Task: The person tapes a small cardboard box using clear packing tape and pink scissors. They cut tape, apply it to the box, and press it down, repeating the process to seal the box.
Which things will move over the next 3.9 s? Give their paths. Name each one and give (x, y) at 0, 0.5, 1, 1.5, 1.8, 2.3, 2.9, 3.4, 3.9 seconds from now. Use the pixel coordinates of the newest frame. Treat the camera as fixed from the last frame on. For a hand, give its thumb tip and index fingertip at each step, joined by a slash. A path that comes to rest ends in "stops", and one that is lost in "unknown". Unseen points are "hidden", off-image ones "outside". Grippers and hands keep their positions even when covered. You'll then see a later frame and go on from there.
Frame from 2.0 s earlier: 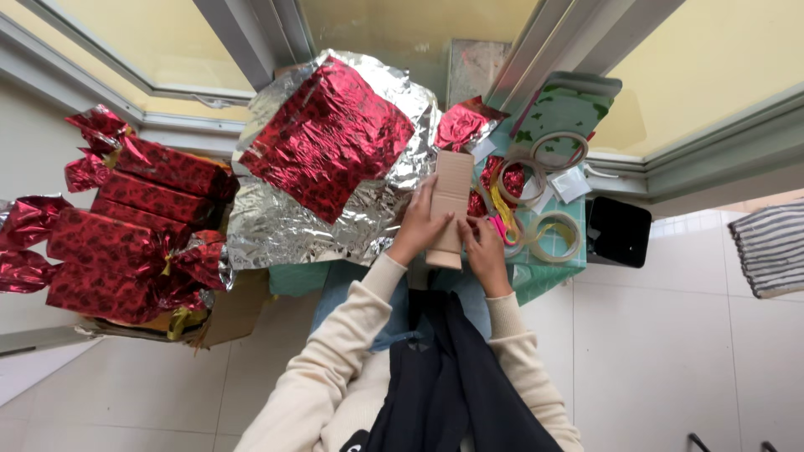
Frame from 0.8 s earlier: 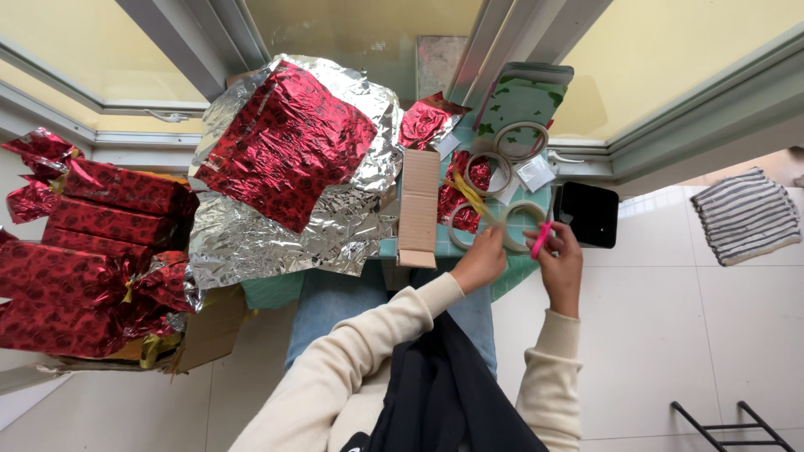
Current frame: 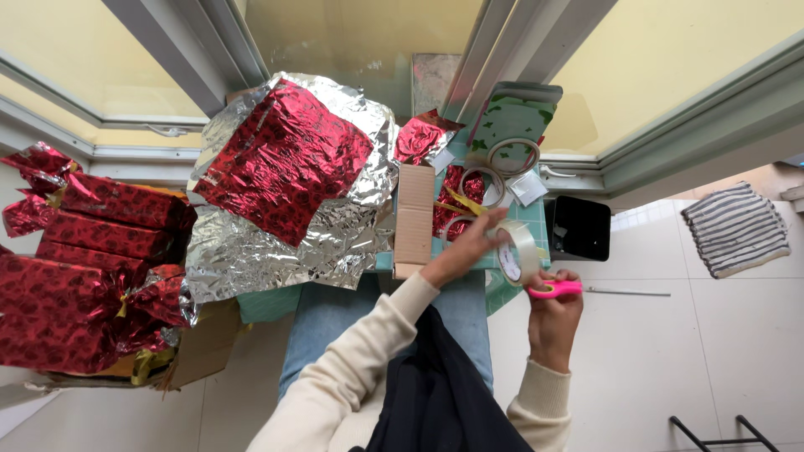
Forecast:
pink scissors: (577, 289) (553, 263) (524, 244) (535, 261) (535, 266) (519, 248) (537, 261) (538, 261) (527, 246)
clear packing tape roll: (516, 252) (457, 261) (444, 271) (443, 282) (444, 286) (445, 281) (437, 280) (433, 281) (425, 302)
left hand: (512, 237)/(509, 209) (470, 287)/(472, 215) (449, 301)/(471, 230) (449, 314)/(472, 243) (450, 321)/(475, 250) (458, 319)/(464, 249) (456, 296)/(447, 247) (452, 294)/(454, 250) (444, 316)/(467, 260)
right hand: (536, 276)/(558, 279) (512, 288)/(538, 244) (463, 258)/(497, 236) (471, 273)/(504, 248) (470, 269)/(502, 251) (472, 247)/(495, 240) (486, 244)/(517, 242) (482, 239)/(516, 243) (492, 262)/(516, 231)

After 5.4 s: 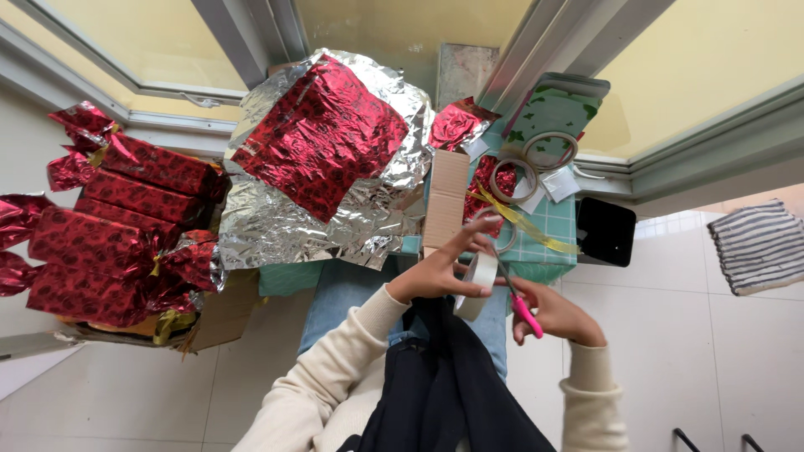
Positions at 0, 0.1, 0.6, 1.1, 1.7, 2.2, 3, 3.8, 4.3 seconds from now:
small cardboard box: (446, 200) (446, 200) (446, 200) (446, 200) (446, 200) (446, 200) (451, 204) (451, 209) (457, 212)
pink scissors: (515, 295) (514, 295) (572, 241) (541, 235) (533, 239) stops
clear packing tape roll: (476, 285) (485, 268) (534, 237) (531, 230) stops
left hand: (488, 295)/(496, 218) (492, 279)/(487, 198) (533, 253)/(521, 199) (516, 237)/(519, 191) (528, 245)/(527, 199) (481, 245)/(499, 202) (451, 201)/(433, 184) (444, 221)/(443, 188) (450, 219)/(452, 185)
right hand: (507, 343)/(489, 288) (509, 340)/(492, 280) (546, 244)/(553, 243) (534, 249)/(550, 248) (547, 235)/(541, 232) (495, 207)/(488, 199) (470, 197)/(501, 161) (496, 229)/(525, 195) (469, 218)/(522, 185)

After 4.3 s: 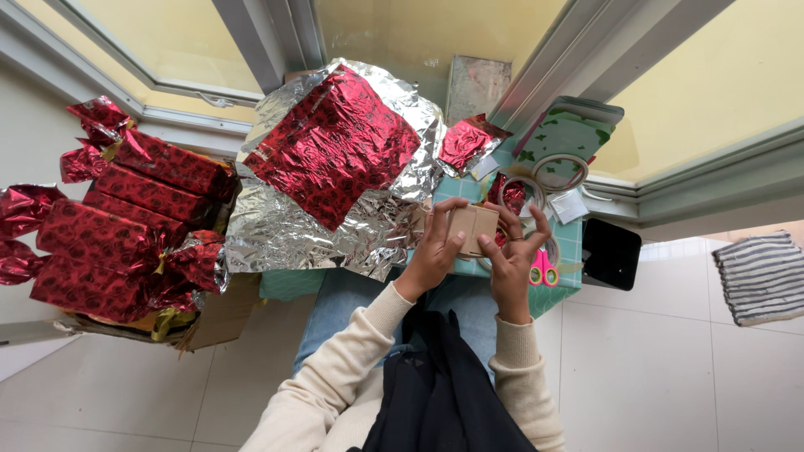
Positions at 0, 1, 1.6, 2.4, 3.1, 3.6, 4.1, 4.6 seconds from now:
left hand: (460, 235)/(465, 201) (477, 239)/(465, 201) (477, 242)/(465, 203) (477, 242)/(465, 202) (475, 241)/(464, 201) (478, 244)/(480, 219) (473, 233)/(471, 228) (475, 250)/(451, 187)
right hand: (480, 236)/(535, 207) (477, 222)/(484, 205) (473, 216)/(478, 202) (471, 218)/(478, 202) (470, 204)/(495, 183) (473, 205)/(489, 183) (462, 202)/(461, 194) (507, 188)/(477, 179)

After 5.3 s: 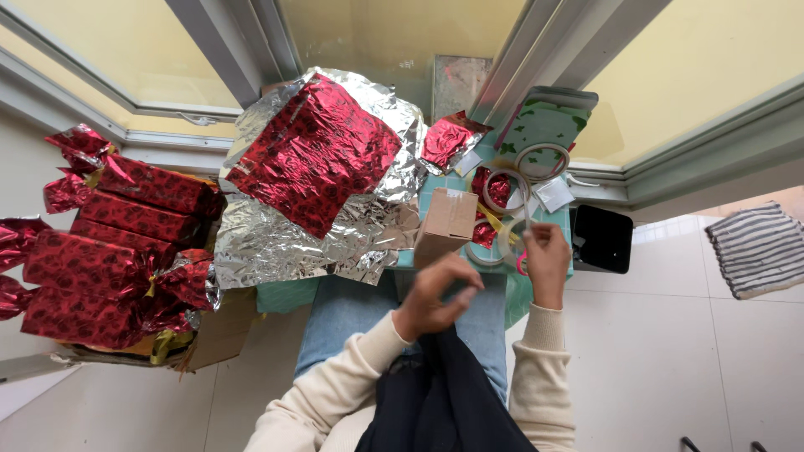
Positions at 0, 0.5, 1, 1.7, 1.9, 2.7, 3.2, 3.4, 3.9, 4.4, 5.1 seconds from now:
pink scissors: (524, 257) (535, 251) (555, 263) (585, 265) (579, 265) (577, 258) (576, 271) (575, 274) (582, 269) (589, 272) (630, 295)
clear packing tape roll: (518, 240) (526, 240) (543, 247) (532, 245) (526, 251) (520, 256) (508, 255) (510, 254) (509, 258) (515, 256) (533, 287)
left hand: (478, 293)/(479, 287) (515, 252)/(499, 237) (533, 265)/(525, 248) (526, 276)/(516, 255) (526, 280)/(520, 259) (521, 274)/(522, 262) (518, 286)/(520, 243) (520, 285)/(521, 242) (526, 292)/(527, 247) (527, 288)/(527, 244) (544, 311)/(549, 255)
right hand: (525, 233)/(533, 226) (523, 268)/(539, 257) (537, 277)/(552, 260) (546, 267)/(566, 252) (537, 260)/(557, 251) (534, 257)/(550, 248) (518, 270)/(548, 261) (522, 272)/(552, 262) (538, 269)/(561, 257) (532, 273)/(563, 258) (558, 281)/(591, 270)

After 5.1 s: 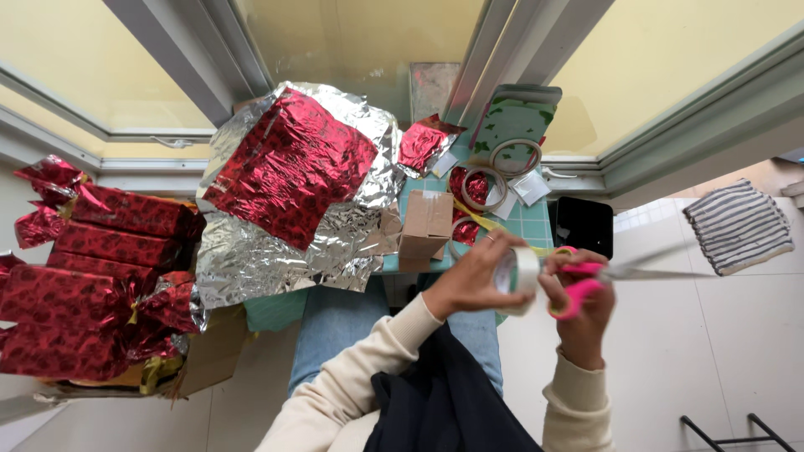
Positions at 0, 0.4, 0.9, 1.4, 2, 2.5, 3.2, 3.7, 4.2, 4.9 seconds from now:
pink scissors: (597, 276) (593, 259) (579, 244) (602, 248) (598, 262) (569, 298) (582, 268) (564, 232) (512, 237) (482, 237)
clear packing tape roll: (515, 279) (510, 269) (508, 264) (504, 278) (501, 293) (500, 295) (507, 284) (512, 229) (508, 229) (496, 228)
left hand: (527, 302)/(528, 247) (523, 304)/(522, 236) (520, 299)/(519, 234) (518, 287)/(513, 248) (512, 301)/(536, 258) (514, 305)/(538, 262) (511, 302)/(504, 233) (515, 253)/(504, 202) (494, 255)/(499, 215) (509, 280)/(513, 238)
right hand: (538, 271)/(569, 258) (523, 267)/(566, 252) (515, 260)/(549, 246) (532, 245)/(573, 245) (566, 294)/(571, 268) (563, 356)/(578, 331) (564, 299)/(559, 266) (531, 244)/(544, 235) (506, 258)/(525, 248) (520, 231)/(514, 220)

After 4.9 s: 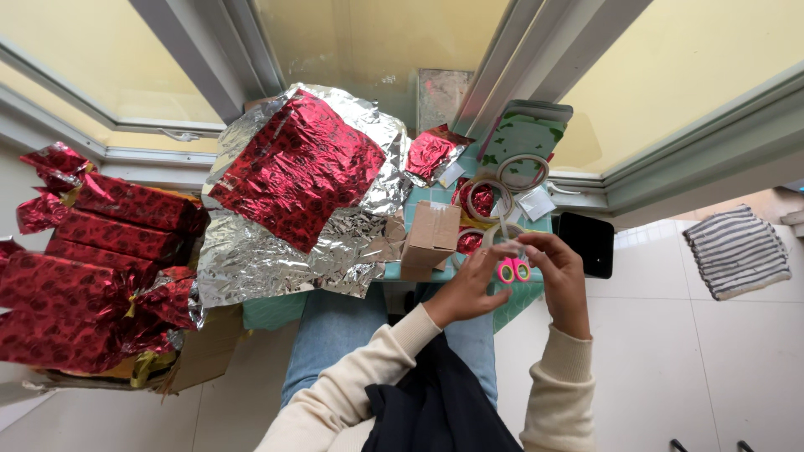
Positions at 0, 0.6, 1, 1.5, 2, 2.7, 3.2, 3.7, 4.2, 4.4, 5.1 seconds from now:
small cardboard box: (431, 235) (431, 235) (431, 235) (431, 235) (433, 229) (436, 231) (435, 231) (433, 233) (434, 237) (436, 232) (444, 282)
left hand: (512, 295)/(518, 254) (508, 310)/(512, 272) (471, 285)/(486, 274) (435, 272)/(437, 266) (432, 260)/(434, 263) (436, 256)/(436, 256) (436, 257)/(434, 255) (413, 272)/(423, 269) (418, 241)/(403, 212) (446, 263)/(431, 199) (441, 327)/(443, 267)
right hand: (526, 247)/(519, 236) (500, 274)/(505, 256) (480, 263)/(476, 262) (447, 242)/(449, 237) (441, 230)/(443, 226) (444, 233)/(440, 228) (429, 249)/(438, 231) (429, 248)/(439, 230) (432, 271)/(464, 230) (439, 265)/(459, 223) (477, 254)/(433, 271)

